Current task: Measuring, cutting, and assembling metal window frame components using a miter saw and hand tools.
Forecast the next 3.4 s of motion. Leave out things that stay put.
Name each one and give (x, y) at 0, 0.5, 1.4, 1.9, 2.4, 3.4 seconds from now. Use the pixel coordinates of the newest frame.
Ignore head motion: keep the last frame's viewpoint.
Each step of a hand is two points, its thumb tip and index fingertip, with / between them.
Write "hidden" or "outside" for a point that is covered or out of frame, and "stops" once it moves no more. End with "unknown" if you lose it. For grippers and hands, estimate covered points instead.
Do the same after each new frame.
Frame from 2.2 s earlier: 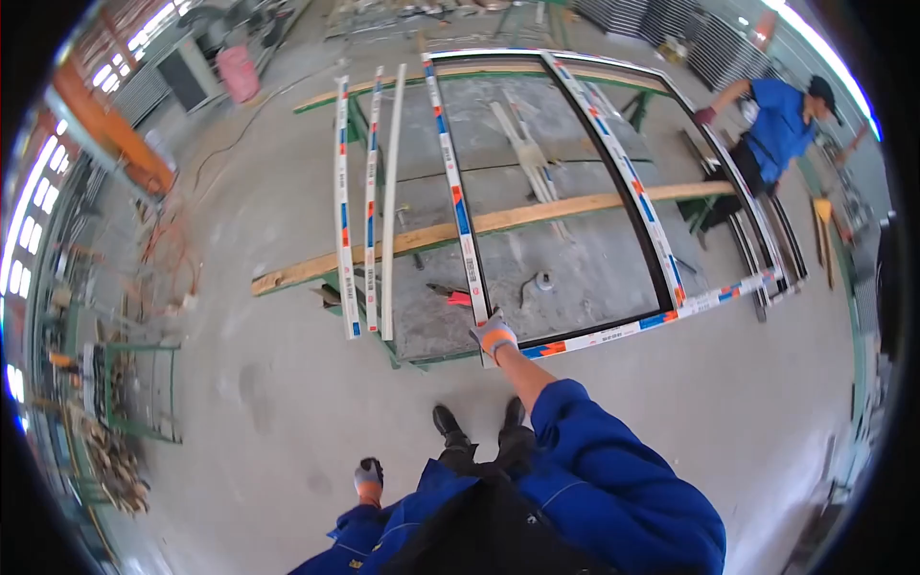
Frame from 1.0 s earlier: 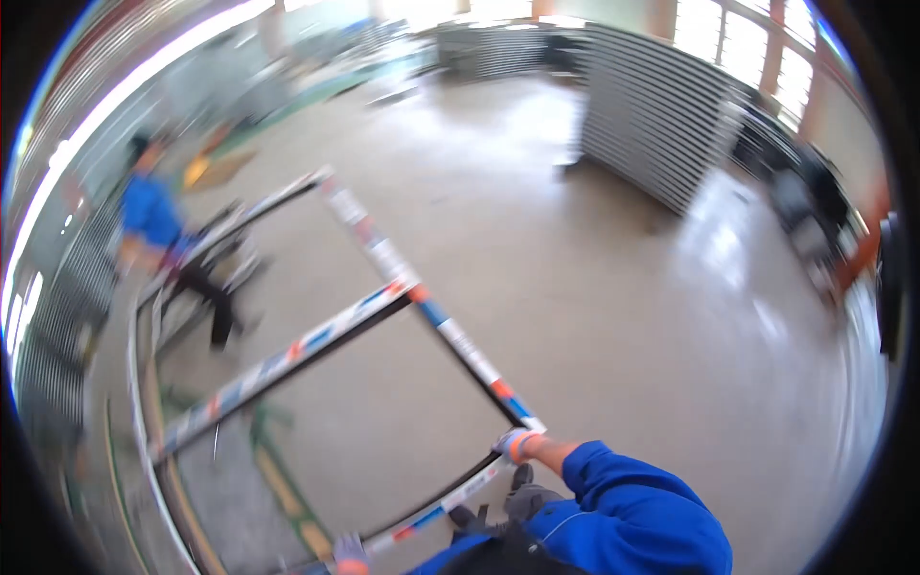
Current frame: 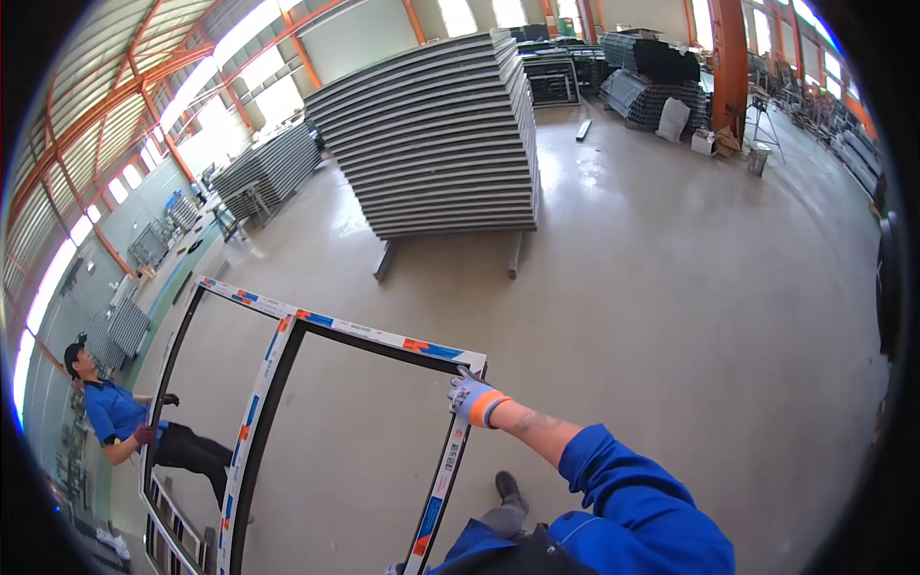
white two-pane window frame: (262, 410) (282, 215) (398, 54) (425, 36) (408, 40) (475, 22)
left hand: (406, 566)/(403, 562) (408, 349)/(394, 340) (401, 227)/(382, 228) (350, 162)/(338, 156) (347, 62)/(343, 50) (455, 27)/(452, 20)
right hand: (461, 409)/(462, 410) (430, 352)/(417, 337) (450, 54)/(439, 58) (466, 24)/(449, 31) (492, 37)/(499, 25) (486, 45)/(490, 43)

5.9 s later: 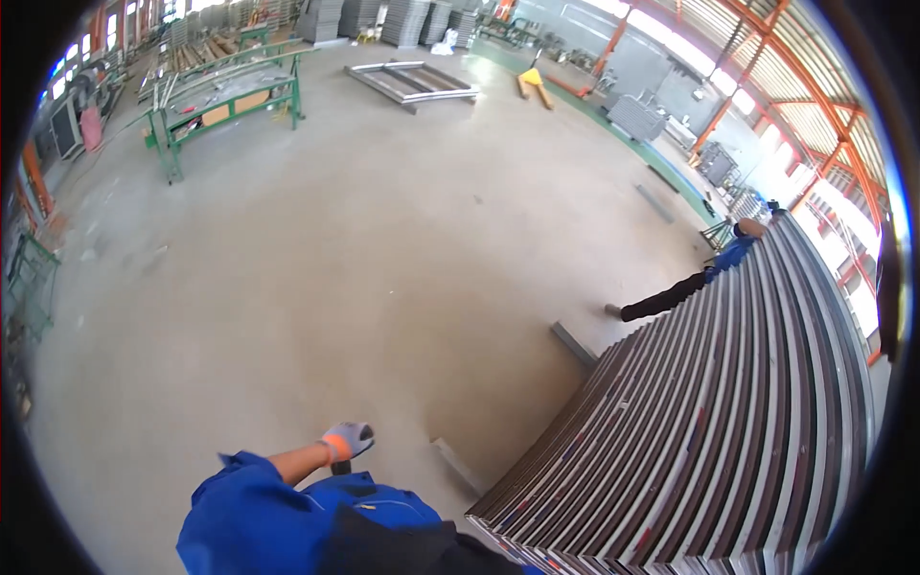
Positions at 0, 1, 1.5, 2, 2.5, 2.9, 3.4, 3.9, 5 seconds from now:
left hand: (374, 441)/(369, 437) (272, 433)/(268, 434) (350, 279)/(343, 283) (348, 272)/(344, 275) (354, 219)/(353, 224) (368, 162)/(368, 166) (383, 189)/(383, 192) (399, 134)/(400, 137) (430, 144)/(413, 141)
right hand: outside (456, 336)/(453, 342) (493, 343)/(491, 350) (492, 267)/(489, 270) (483, 226)/(482, 233) (486, 254)/(483, 261) (488, 146)/(488, 151) (452, 141)/(454, 147) (445, 144)/(447, 148)

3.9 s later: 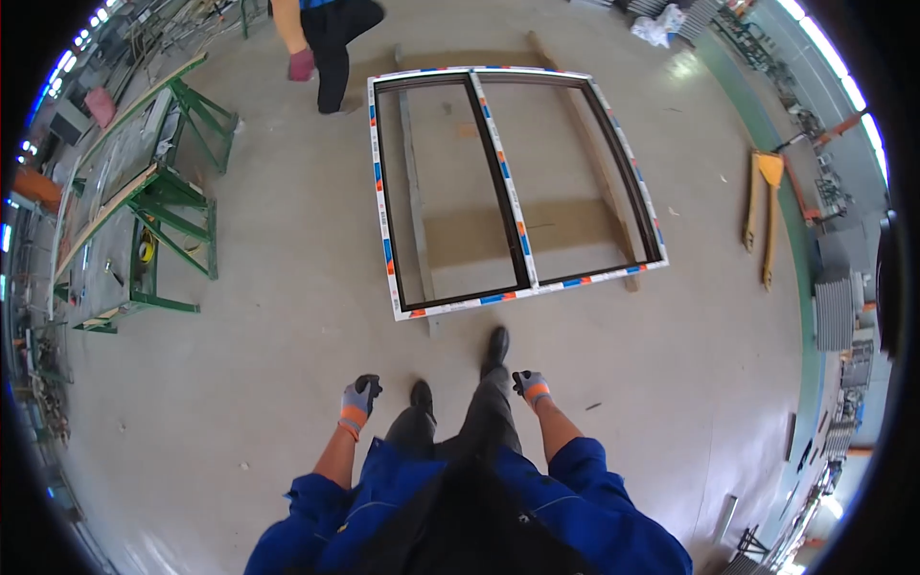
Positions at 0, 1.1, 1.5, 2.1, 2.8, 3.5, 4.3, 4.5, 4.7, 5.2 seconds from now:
white two-pane window frame: (506, 181) (510, 197) (516, 141) (449, 59) (340, 46) (309, 61) (169, 171) (168, 178) (124, 198) (125, 196)
left hand: (373, 384)/(378, 383) (443, 398)/(420, 370) (430, 381)/(429, 365) (320, 325)/(296, 311) (401, 470)/(406, 475) (218, 471)/(221, 479) (107, 325)/(102, 314) (109, 309)/(107, 300) (105, 315)/(104, 309) (93, 336)/(86, 333)
right hand: (514, 375)/(514, 383) (514, 350)/(524, 340) (538, 342)/(546, 335) (464, 238)/(465, 234) (330, 222)/(341, 225) (297, 217)/(301, 213) (195, 311)/(211, 308) (182, 313)/(197, 312) (173, 271)/(188, 273) (198, 262)/(208, 263)

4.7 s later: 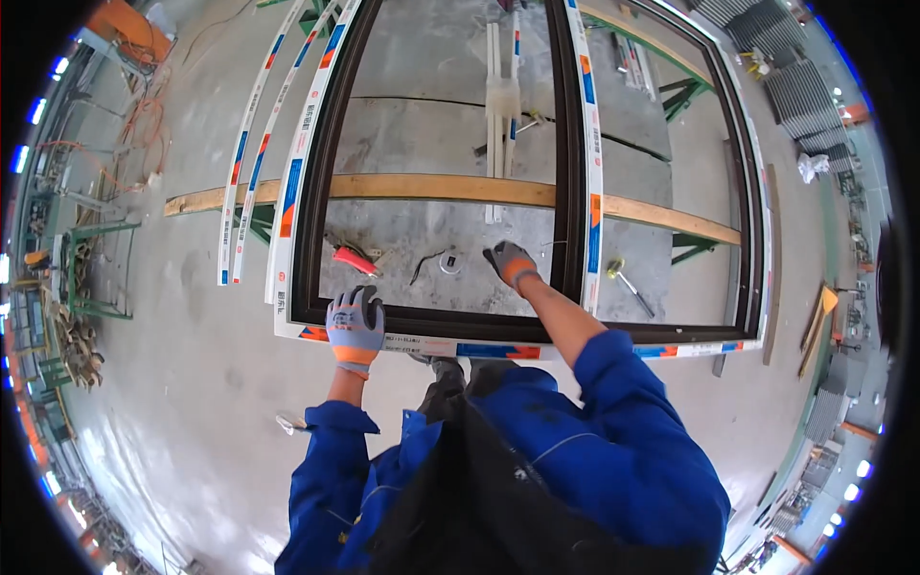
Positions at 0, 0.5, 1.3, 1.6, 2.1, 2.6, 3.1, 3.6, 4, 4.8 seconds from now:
long white glazing strip: hidden (496, 132) (484, 220) (478, 236) (451, 338) (595, 379) (676, 306) (629, 299) (630, 293) (496, 315)
left hand: (376, 302)/(372, 289) (328, 334)/(303, 327) (448, 327)/(462, 319) (461, 312)/(472, 308) (394, 427)/(393, 413) (472, 356)/(483, 343) (611, 302)/(628, 268) (492, 293)/(491, 281) (494, 291)/(494, 282) (439, 377)/(413, 385)
right hand: (488, 250)/(502, 256) (482, 235)/(491, 240) (478, 316)/(488, 313) (470, 288)/(482, 280) (538, 379)/(541, 374) (612, 374)/(602, 369) (677, 322)/(682, 322) (668, 309)/(677, 300) (668, 306)/(677, 298) (609, 322)/(616, 305)

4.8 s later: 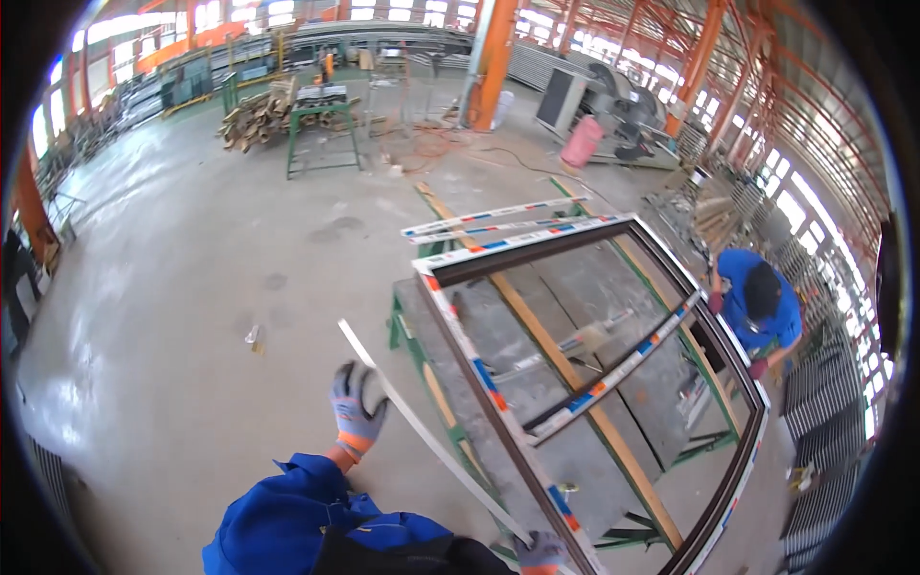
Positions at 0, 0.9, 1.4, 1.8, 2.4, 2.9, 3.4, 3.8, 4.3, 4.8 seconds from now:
long white glazing strip: (438, 448) (224, 374) (206, 371) (215, 254) (227, 234) (232, 153) (252, 129) (263, 127) stops
orange miter saw: (325, 72) (325, 72) (325, 72) (325, 72) (325, 72) (325, 72) (316, 80) (317, 81) (326, 85) (329, 94)
left hand: (380, 396)/(364, 373) (223, 387)/(217, 388) (211, 372)/(214, 377) (213, 261)/(211, 266) (221, 235)/(220, 247) (252, 145)/(247, 153) (271, 126)/(267, 132) (284, 123)/(275, 131) (289, 121)/(282, 129) (291, 118)/(283, 126)
right hand: (509, 540)/(528, 533) (442, 405)/(442, 412) (371, 299)/(374, 306) (359, 312)/(363, 319) (360, 179)/(364, 185) (355, 98)/(359, 102) (319, 54)/(324, 56) (324, 52)/(329, 55) (330, 61)/(334, 65) (336, 75)/(339, 74)

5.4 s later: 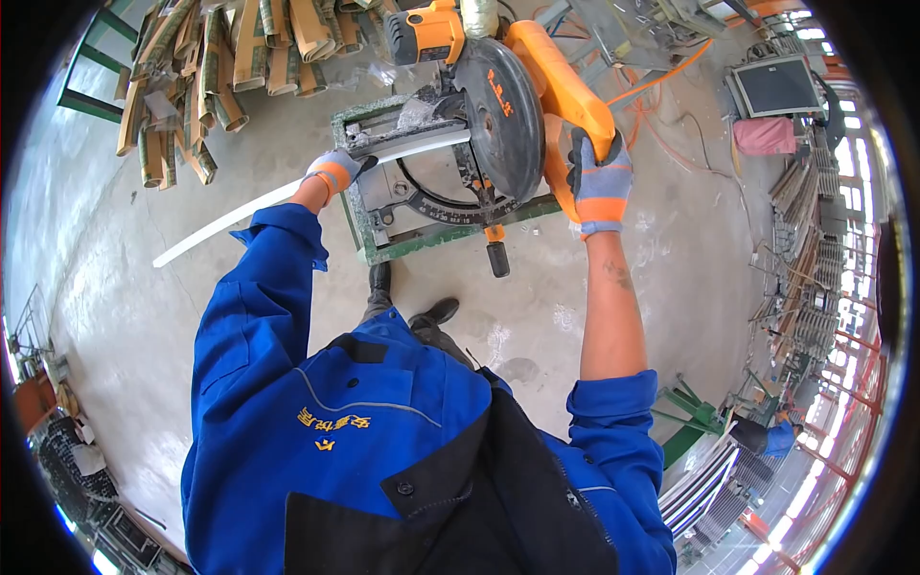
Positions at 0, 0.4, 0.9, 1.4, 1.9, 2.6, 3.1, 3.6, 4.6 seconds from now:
long white glazing strip: (310, 183) (307, 188) (303, 183) (303, 182) (325, 152) (343, 178) (527, 284) (564, 435) (554, 528)
orange miter saw: (505, 109) (498, 107) (493, 113) (478, 122) (487, 50) (460, 8) (460, 8) hidden hidden
left hand: (374, 159)/(347, 164) (369, 163)/(344, 166) (367, 159)/(344, 159) (361, 157)/(335, 160) (357, 134)/(352, 130) (332, 187)/(321, 184) (519, 289)/(524, 271) (589, 427)/(586, 423) (574, 493)/(573, 492)
right hand: (582, 134)/(591, 131) (576, 125)/(586, 124) (572, 142)/(589, 132) (542, 172)/(566, 161) (551, 21)/(563, 30) (518, 336)/(520, 334) (438, 441)/(435, 437) (460, 482)/(453, 492) (512, 532)/(499, 530)

